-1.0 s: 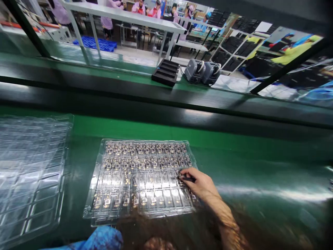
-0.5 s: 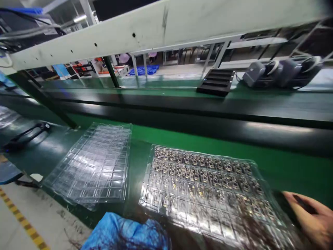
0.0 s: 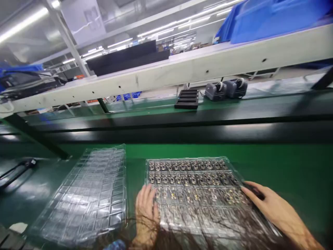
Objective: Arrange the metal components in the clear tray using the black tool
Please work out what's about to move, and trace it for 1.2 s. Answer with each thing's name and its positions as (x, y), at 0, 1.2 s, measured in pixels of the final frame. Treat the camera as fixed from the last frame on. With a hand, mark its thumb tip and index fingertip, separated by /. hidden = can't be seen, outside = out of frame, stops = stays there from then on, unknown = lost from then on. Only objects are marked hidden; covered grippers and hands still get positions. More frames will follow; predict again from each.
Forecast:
clear plastic tray of metal components: (199, 193) (212, 197)
black hand tool: (253, 190) (277, 187)
left hand: (152, 203)/(149, 190) (151, 194)/(143, 173)
right hand: (241, 189)/(242, 185) (263, 185)/(256, 178)

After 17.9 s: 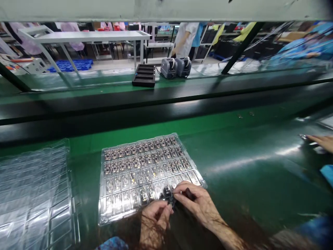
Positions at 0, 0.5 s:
black hand tool: (188, 194) (173, 156)
small metal component: (168, 194) (168, 163)
right hand: (176, 192)/(174, 194) (167, 159)/(171, 163)

